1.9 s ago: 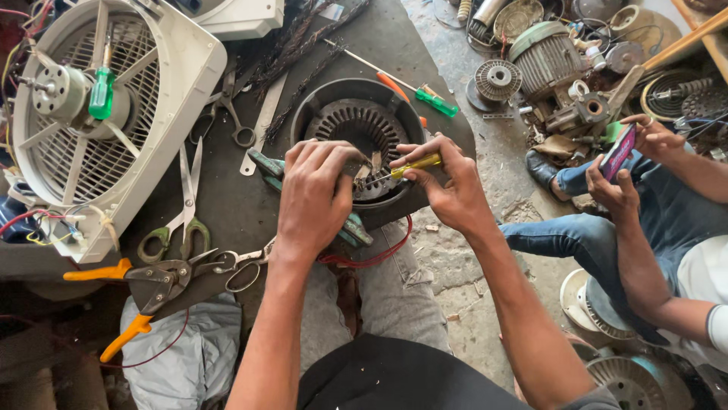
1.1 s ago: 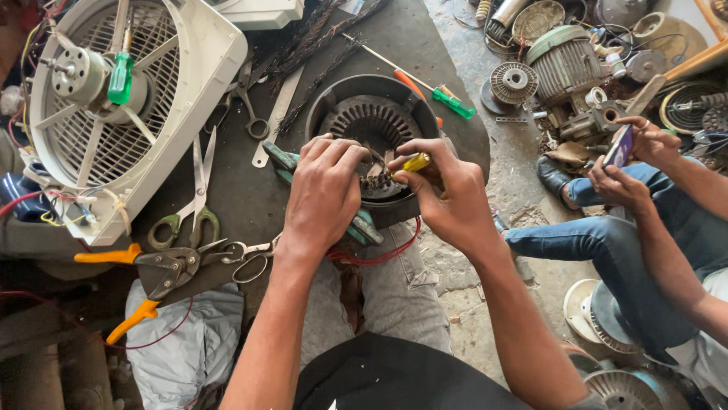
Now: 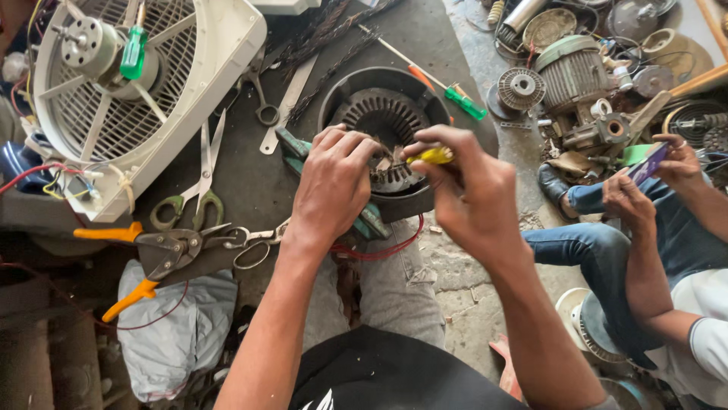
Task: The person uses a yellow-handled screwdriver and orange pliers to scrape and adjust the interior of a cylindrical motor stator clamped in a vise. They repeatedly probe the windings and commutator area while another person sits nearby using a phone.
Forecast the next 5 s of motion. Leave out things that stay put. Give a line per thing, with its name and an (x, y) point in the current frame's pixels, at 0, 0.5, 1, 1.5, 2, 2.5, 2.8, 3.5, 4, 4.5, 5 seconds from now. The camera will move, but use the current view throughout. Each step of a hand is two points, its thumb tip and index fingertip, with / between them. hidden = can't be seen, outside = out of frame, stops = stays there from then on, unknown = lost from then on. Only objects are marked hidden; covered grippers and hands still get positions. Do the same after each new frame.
yellow-handled screwdriver: (430, 156) (418, 159) (422, 164) (390, 150) (393, 163) (398, 156) (389, 156) (402, 183) (397, 183) (391, 182) (385, 182)
left hand: (362, 163)/(374, 145) (361, 162)/(372, 147) (360, 164)/(372, 150) (359, 166)/(372, 135) (360, 161)/(372, 135) (360, 163)/(372, 135) (363, 164)/(373, 139) (360, 168)/(370, 152) (369, 175)/(370, 157) (364, 168)/(372, 145) (351, 102)/(364, 75)
right hand: (417, 166)/(417, 137) (410, 167)/(413, 143) (410, 166)/(415, 151) (386, 163)/(389, 142) (394, 168)/(386, 152) (392, 156)/(387, 140) (383, 156)/(381, 141) (409, 182)/(406, 157) (382, 193)/(362, 170) (383, 183)/(363, 167) (393, 176)/(382, 159)

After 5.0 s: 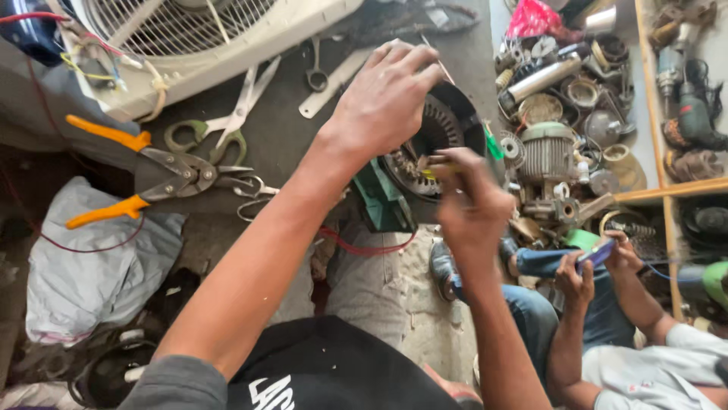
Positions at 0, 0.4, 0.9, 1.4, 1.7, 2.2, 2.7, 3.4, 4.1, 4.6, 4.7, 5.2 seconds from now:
yellow-handled screwdriver: (436, 172) (434, 179) (438, 158) (455, 175) (450, 185) (438, 192) (451, 166) (451, 154) (455, 161) (438, 168) (431, 173) (445, 175)
left hand: (418, 93)/(438, 75) (409, 109)/(425, 69) (406, 110)/(418, 87) (405, 107)/(415, 87) (405, 104)/(415, 86) (405, 103)/(417, 85) (404, 103)/(416, 89) (404, 96)/(421, 75) (403, 96)/(417, 76) (407, 102)/(419, 79) (408, 99)/(420, 76) (413, 109)/(425, 84)
right hand: (443, 169)/(443, 150) (427, 176)/(432, 163) (438, 149)/(447, 139) (461, 171)/(470, 156) (454, 187)/(462, 175) (436, 192)/(444, 183) (449, 164)/(457, 151) (449, 148)/(455, 134) (457, 155)/(465, 142) (432, 172)/(436, 159) (431, 176)/(433, 161) (441, 175)/(452, 162)

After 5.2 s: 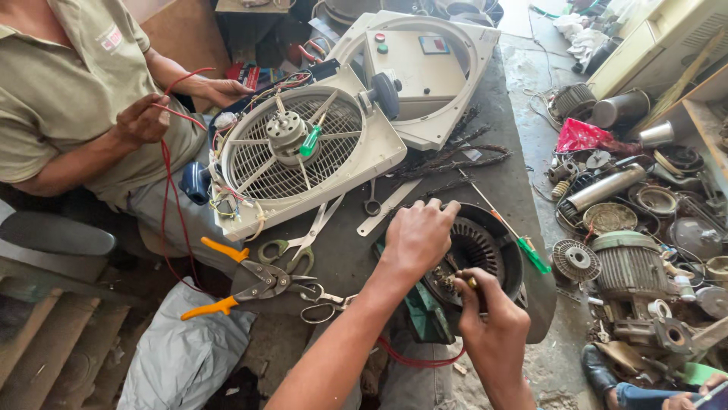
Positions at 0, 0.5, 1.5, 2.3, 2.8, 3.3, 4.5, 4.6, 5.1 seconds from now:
yellow-handled screwdriver: (465, 282) (488, 271) (452, 269) (483, 290) (469, 290) (463, 308) (458, 276) (448, 277) (450, 285)
left hand: (440, 228)/(449, 209) (433, 222)/(441, 209) (431, 215)/(440, 201) (429, 220)/(438, 208) stops
right hand: (462, 282)/(470, 271) (489, 270)/(492, 258) (448, 270)/(450, 258) (482, 286)/(496, 281) (465, 286)/(477, 284) (459, 306)/(473, 301) (448, 271)/(454, 260) (442, 278)/(448, 268) (449, 282)/(452, 269)

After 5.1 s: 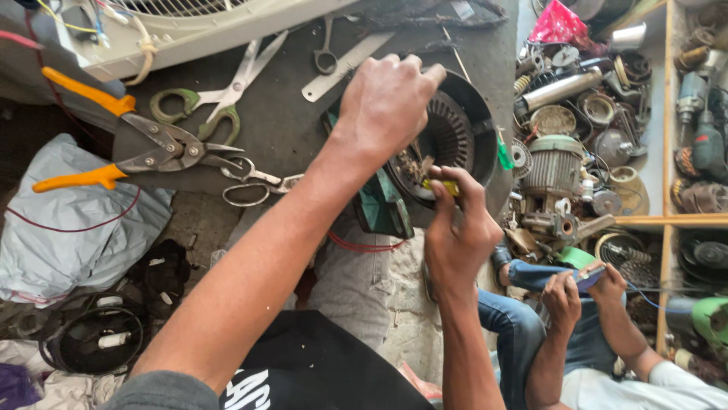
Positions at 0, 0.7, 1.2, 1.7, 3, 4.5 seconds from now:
yellow-handled screwdriver: (440, 186) (478, 191) (456, 191) (435, 199) (458, 178) (460, 186)
right hand: (439, 181)/(448, 167) (488, 188)/(504, 175) (462, 186)/(473, 181) (437, 198)/(446, 193) (458, 167)/(468, 154) (470, 176)/(480, 171)

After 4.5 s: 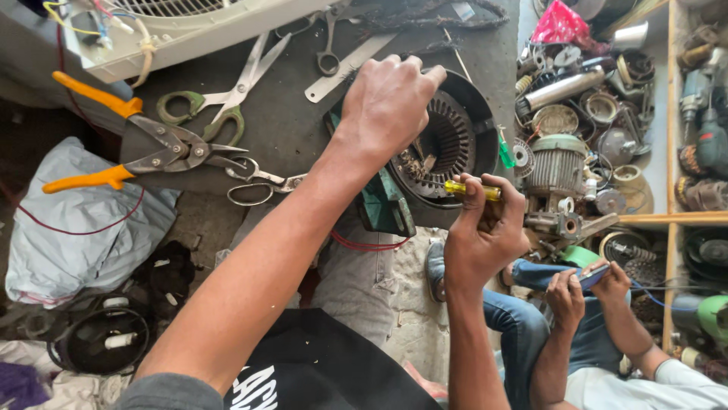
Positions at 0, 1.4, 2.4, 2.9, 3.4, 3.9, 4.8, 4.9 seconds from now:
yellow-handled screwdriver: (466, 189) (461, 187) (452, 194) (456, 195) (433, 199) (449, 162) (441, 191) (448, 185)
right hand: (476, 179)/(487, 174) (460, 178)/(479, 170) (447, 189)/(463, 180) (453, 187)/(468, 180) (429, 191)/(443, 190) (445, 151)/(455, 149) (440, 193)/(453, 181) (447, 193)/(457, 179)

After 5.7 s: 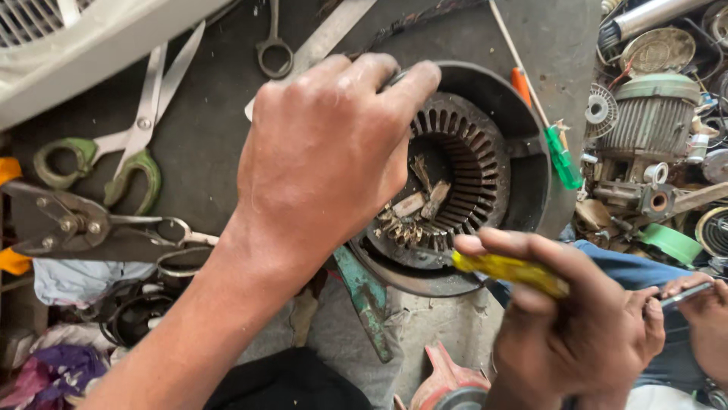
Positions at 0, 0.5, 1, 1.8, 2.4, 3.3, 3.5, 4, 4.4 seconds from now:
yellow-handled screwdriver: (502, 269) (435, 281) (456, 289) (456, 249) (419, 315) (459, 299) (408, 333) (447, 317) (456, 341)
left hand: (394, 113)/(420, 70) (398, 109)/(428, 71) (397, 105)/(430, 74) (390, 123)/(435, 59) (389, 117)/(437, 60) (393, 119)/(444, 71) (390, 118)/(439, 72) (381, 125)/(432, 80) (382, 122)/(423, 89)
right hand: (518, 256)/(534, 230) (437, 275)/(438, 255) (483, 311)/(475, 273) (482, 243)/(480, 218) (409, 288)/(413, 284) (476, 301)/(477, 289) (419, 329)/(414, 330) (456, 310)/(474, 309) (461, 339)/(490, 337)

